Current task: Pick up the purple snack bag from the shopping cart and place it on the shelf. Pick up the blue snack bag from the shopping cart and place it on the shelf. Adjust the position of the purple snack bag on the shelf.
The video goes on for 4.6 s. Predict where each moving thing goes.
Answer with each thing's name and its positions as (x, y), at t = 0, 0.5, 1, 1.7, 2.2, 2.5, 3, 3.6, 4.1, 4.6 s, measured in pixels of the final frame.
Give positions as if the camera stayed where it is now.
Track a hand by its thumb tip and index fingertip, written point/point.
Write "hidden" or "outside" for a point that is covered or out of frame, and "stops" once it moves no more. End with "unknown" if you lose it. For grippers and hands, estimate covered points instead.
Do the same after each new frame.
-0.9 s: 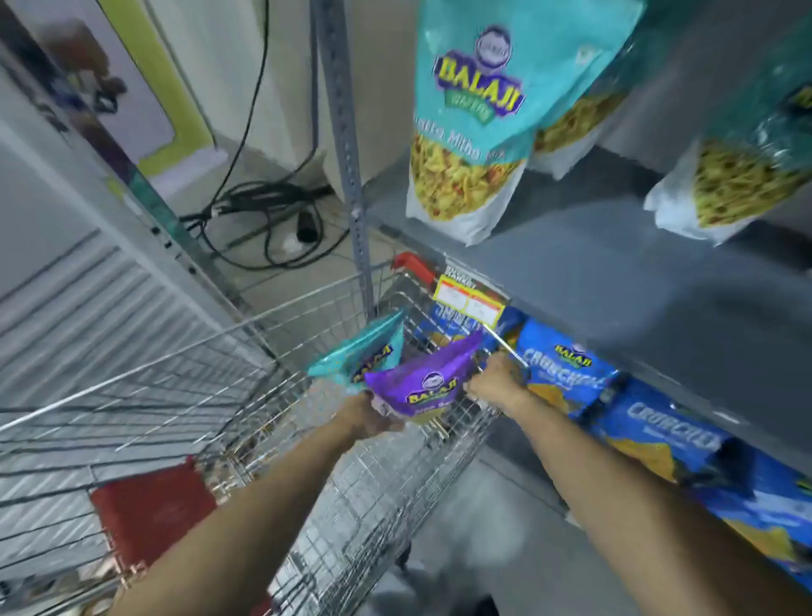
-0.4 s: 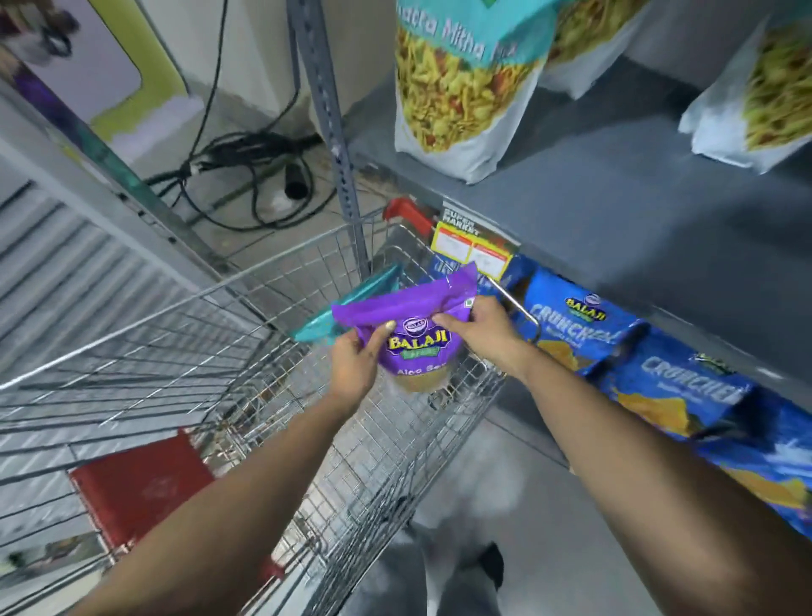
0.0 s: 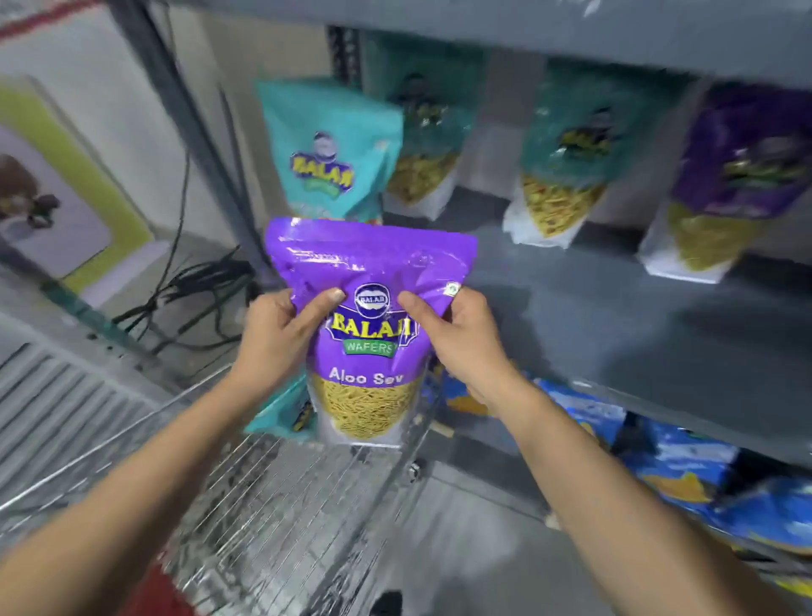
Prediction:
purple Balaji Aloo Sev snack bag: (369, 333) (707, 272) (768, 267) (770, 275) (772, 280) stops
teal Balaji Khatta Mitha snack bag: (285, 411) (285, 411) (285, 411) (301, 411) (303, 398) (376, 336) (551, 232) (560, 215) (530, 231) (528, 230)
left hand: (342, 293)/(344, 314) (754, 207)/(691, 243) (736, 242)/(701, 212) (299, 447)/(272, 438) (270, 387)/(276, 399) (327, 308)/(336, 319) (527, 194)/(495, 217) (520, 208)/(493, 181) (478, 310)/(474, 264) (476, 318)/(455, 260)
right hand: (400, 297)/(400, 305) outside outside (340, 396)/(350, 380) (319, 384)/(322, 378) (403, 324)/(407, 324) (576, 225)/(580, 225) (599, 237)/(616, 217) (500, 322)/(528, 288) (509, 327)/(544, 272)

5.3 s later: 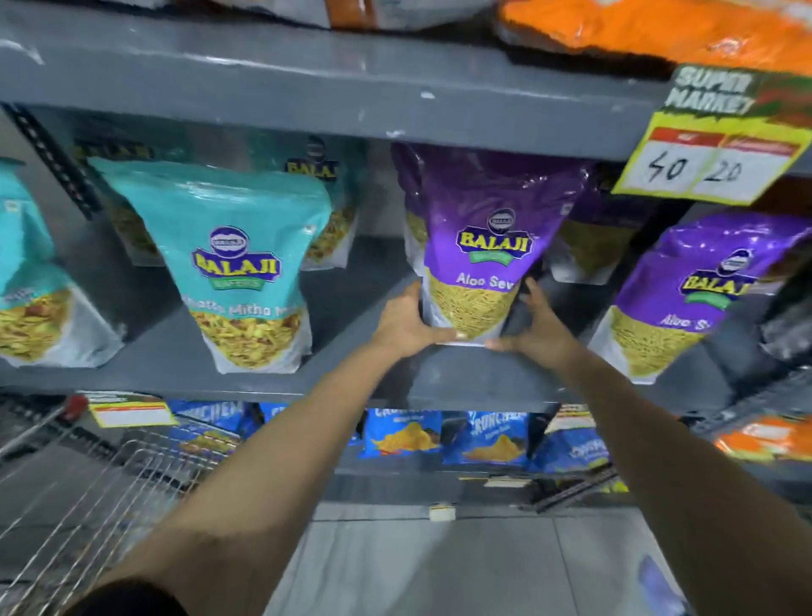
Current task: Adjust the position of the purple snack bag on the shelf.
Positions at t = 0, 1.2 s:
purple Balaji Aloo Sev snack bag: (488, 251) (481, 281)
left hand: (465, 335)/(432, 300) (432, 212)/(425, 201)
right hand: (492, 346)/(517, 284) (554, 219)/(559, 218)

